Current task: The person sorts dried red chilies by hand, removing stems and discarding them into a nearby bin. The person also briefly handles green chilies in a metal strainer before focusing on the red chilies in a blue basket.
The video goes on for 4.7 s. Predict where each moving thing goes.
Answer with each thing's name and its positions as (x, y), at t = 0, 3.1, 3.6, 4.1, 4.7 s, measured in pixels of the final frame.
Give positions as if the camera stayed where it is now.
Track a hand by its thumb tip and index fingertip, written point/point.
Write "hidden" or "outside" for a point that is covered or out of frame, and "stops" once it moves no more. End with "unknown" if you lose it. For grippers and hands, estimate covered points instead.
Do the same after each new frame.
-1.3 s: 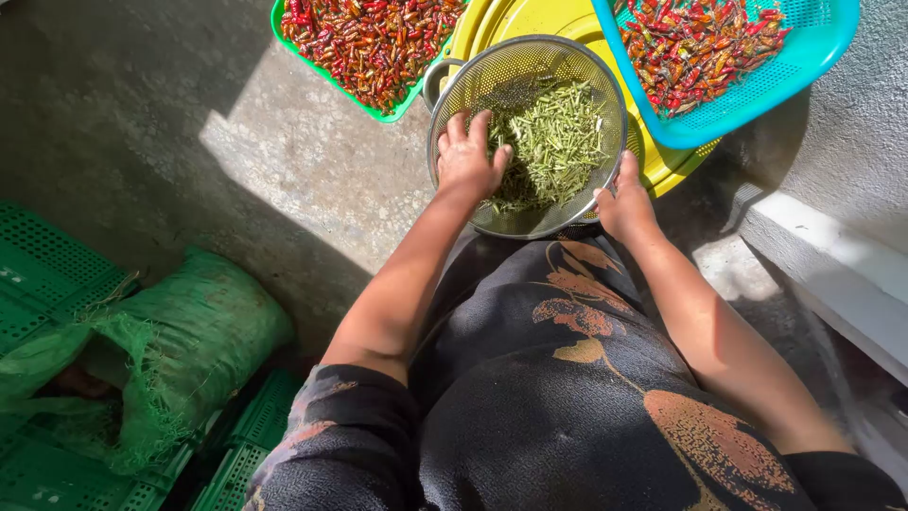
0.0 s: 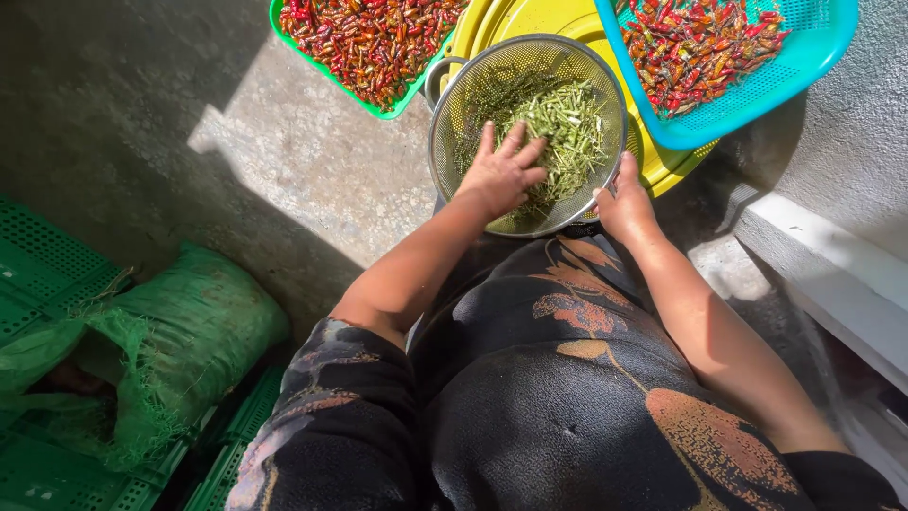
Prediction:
blue plastic basket: (724, 45) (724, 45) (724, 45) (724, 45) (705, 22)
pile of green chili stems: (539, 139) (543, 133) (546, 112) (543, 116) (547, 125)
left hand: (518, 194)/(540, 176) (519, 127)/(515, 127) (532, 160)/(533, 128) (519, 155)/(517, 146) (451, 141)/(405, 94)
right hand: (602, 192)/(625, 153) (853, 38)/(815, 37) (557, 179)/(540, 155) (593, 159)/(583, 152) (701, 122)/(710, 137)

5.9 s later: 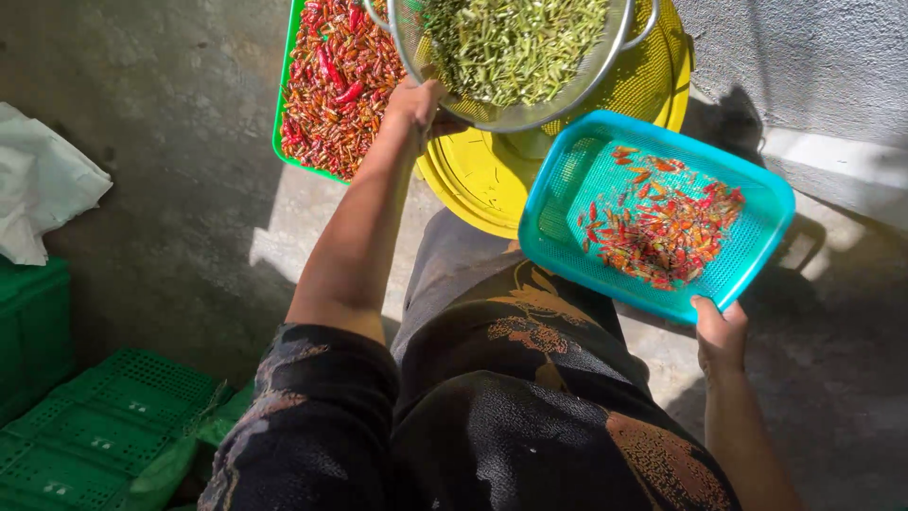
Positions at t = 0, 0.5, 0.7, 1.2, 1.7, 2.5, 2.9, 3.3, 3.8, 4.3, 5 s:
metal mesh strainer: (511, 35) (557, 48) (549, 70) (537, 88) stops
blue plastic basket: (655, 217) (546, 208) (514, 196) (504, 179) stops
pile of green chili stems: (514, 43) (559, 53) (547, 72) (537, 86) stops
small yellowish-brown chili: hidden hidden hidden hidden hidden hidden hidden (455, 184) (456, 197) (460, 200) (426, 195)
left hand: (441, 94)/(441, 90) (489, 70)/(488, 69) (460, 68)/(449, 48) (448, 242)/(452, 233) (445, 212)/(450, 198) (438, 213)/(444, 206) (433, 206)/(439, 201) (437, 195)/(443, 192) (465, 198)/(464, 195) (471, 200)/(466, 198) (429, 185)/(427, 189)
right hand: (698, 296)/(702, 294) (604, 267)/(604, 261) (570, 257)/(572, 253) (539, 199)/(536, 189) (463, 162)/(450, 135) (468, 155)/(450, 130) (463, 169)/(458, 149) (460, 172)/(463, 168) (457, 193)/(461, 188) (463, 191)/(462, 192) (470, 160)/(460, 162)

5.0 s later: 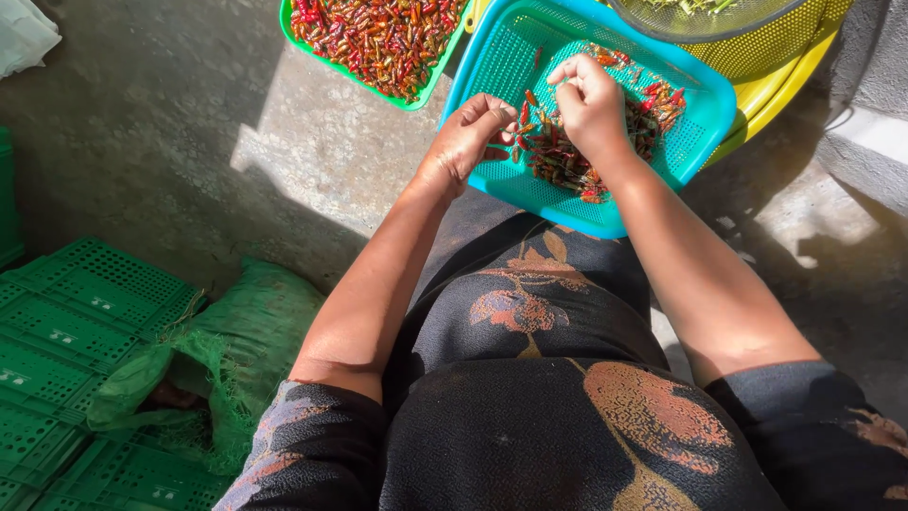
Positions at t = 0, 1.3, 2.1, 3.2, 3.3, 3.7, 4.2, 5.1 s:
small yellowish-brown chili: (514, 125) (521, 93) (508, 75) stops
left hand: (514, 111)/(508, 117) (522, 94)/(524, 84) (514, 180)/(522, 167) (501, 138)/(513, 124) (517, 127)/(516, 126) (498, 140)/(509, 133) (503, 146)/(509, 139) (553, 118)/(552, 116)
right hand: (566, 86)/(553, 87) (588, 116)/(585, 111) (535, 121)/(541, 116) (609, 98)/(607, 89) (610, 95)/(610, 94) (584, 69)/(585, 55) (579, 58)/(579, 63) (555, 111)/(562, 109)

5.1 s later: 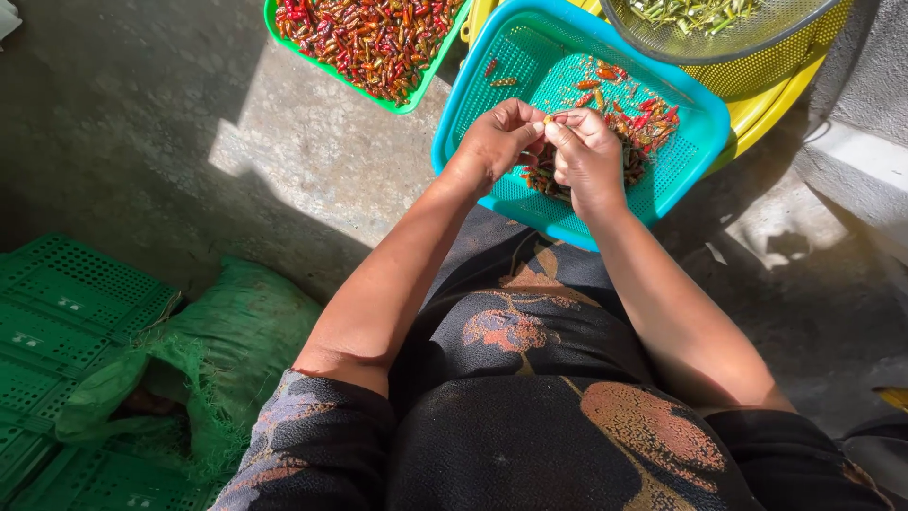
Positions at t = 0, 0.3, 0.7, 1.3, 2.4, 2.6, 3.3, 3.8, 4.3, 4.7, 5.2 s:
small greenish-brown chili: (548, 121) (544, 123) (544, 137) (501, 48) stops
left hand: (545, 126)/(544, 124) (544, 130)/(541, 127) (543, 139)/(541, 138) (549, 118)/(548, 111) (505, 116)/(509, 136) (504, 119)/(506, 140) (505, 94)/(506, 117) (507, 105)/(508, 127) (512, 95)/(526, 115) (499, 109)/(504, 130) (504, 115)/(507, 136)
right hand: (549, 122)/(556, 120) (554, 117)/(550, 117) (559, 118)/(551, 122) (603, 122)/(596, 126) (560, 72)/(571, 67) (565, 63)/(572, 69) (553, 69)/(567, 79) (559, 47)/(558, 57) (517, 131)/(511, 128) (587, 85)/(593, 63) (583, 74)/(585, 58)

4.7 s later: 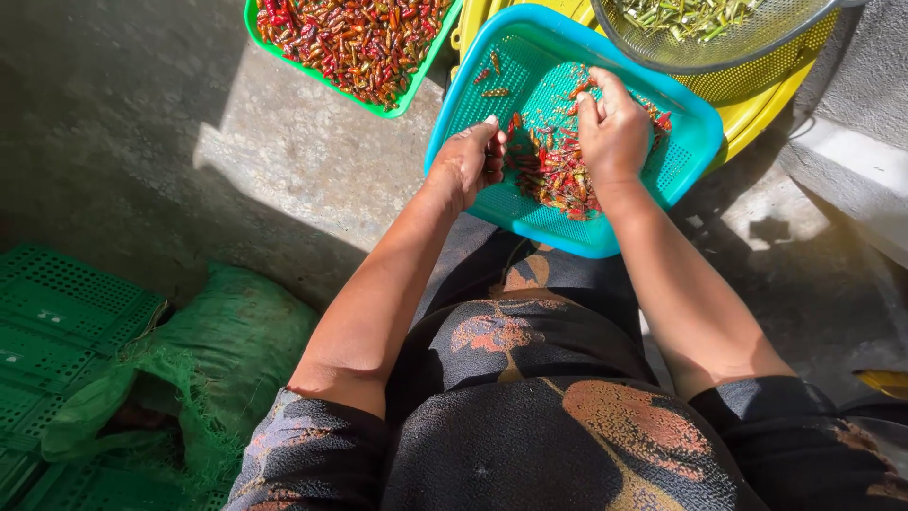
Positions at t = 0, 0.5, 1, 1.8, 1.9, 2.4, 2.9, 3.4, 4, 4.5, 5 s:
slender red-orange chili: hidden hidden (547, 141) (546, 136) (547, 136) (543, 144) (548, 148) (549, 58) stops
left hand: (494, 119)/(500, 139) (500, 125)/(503, 145) (516, 126)/(524, 130) (541, 135)/(542, 134) (544, 135)/(542, 134) (544, 142)/(538, 142) (550, 147)/(543, 145) (494, 79)/(537, 109) (514, 129)/(523, 150) (506, 131)/(507, 148) (502, 127)/(504, 143)
right hand: (583, 95)/(589, 73) (578, 82)/(580, 66) (556, 117)/(558, 117) (555, 130)/(557, 126) (557, 128)/(559, 125) (552, 138)/(549, 140) (562, 134)/(563, 141) (583, 136)/(589, 137) (547, 156)/(560, 170) (571, 110)/(578, 102) (585, 117)/(591, 108)

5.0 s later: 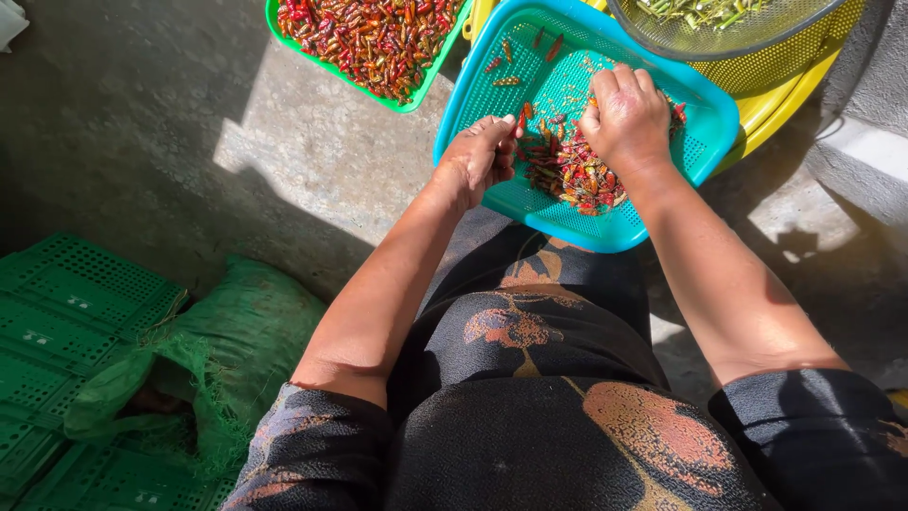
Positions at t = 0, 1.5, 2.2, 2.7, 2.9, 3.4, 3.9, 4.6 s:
small orange chili: hidden (549, 141) (547, 152) (565, 151) (546, 106) (576, 79) stops
left hand: (512, 118)/(515, 134) (552, 150)/(552, 133) (543, 155)/(547, 143) (565, 156)/(567, 144) (541, 106)/(549, 104) (512, 97)/(541, 108) (520, 123)/(530, 143) (498, 111)/(515, 129)
right hand: (597, 109)/(603, 99) (560, 142)/(556, 132) (559, 146)/(552, 148) (584, 147)/(575, 146) (596, 144)/(591, 138) (578, 147)/(571, 142) (607, 142)/(601, 133) (580, 102)/(581, 114)

